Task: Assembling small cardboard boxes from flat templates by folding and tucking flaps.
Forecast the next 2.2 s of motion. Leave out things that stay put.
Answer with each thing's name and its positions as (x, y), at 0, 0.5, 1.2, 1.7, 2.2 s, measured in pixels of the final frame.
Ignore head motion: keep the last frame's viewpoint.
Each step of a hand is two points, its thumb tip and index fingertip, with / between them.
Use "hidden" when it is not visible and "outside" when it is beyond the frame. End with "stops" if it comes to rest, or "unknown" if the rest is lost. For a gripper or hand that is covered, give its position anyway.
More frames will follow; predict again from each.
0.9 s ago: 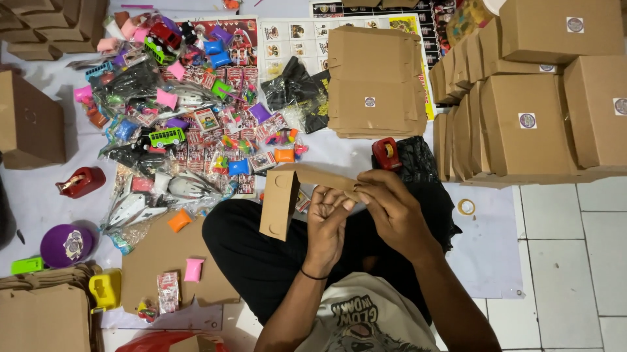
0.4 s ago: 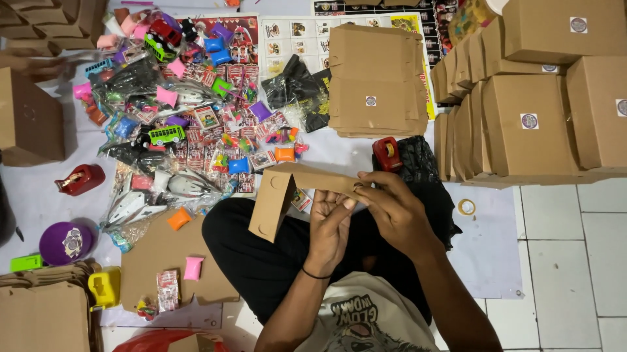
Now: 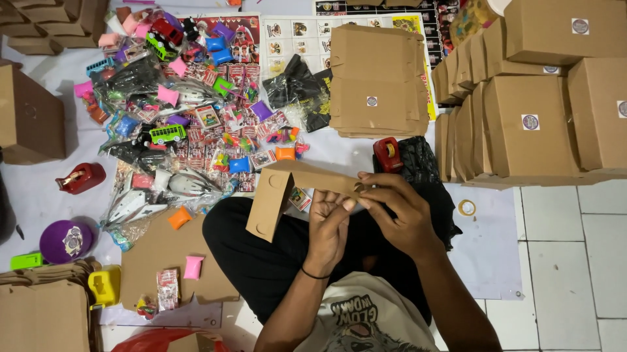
left hand: (354, 204)/(337, 177) (355, 200)/(341, 175) (354, 198)/(348, 181) (355, 209)/(350, 184) (361, 211)/(352, 192)

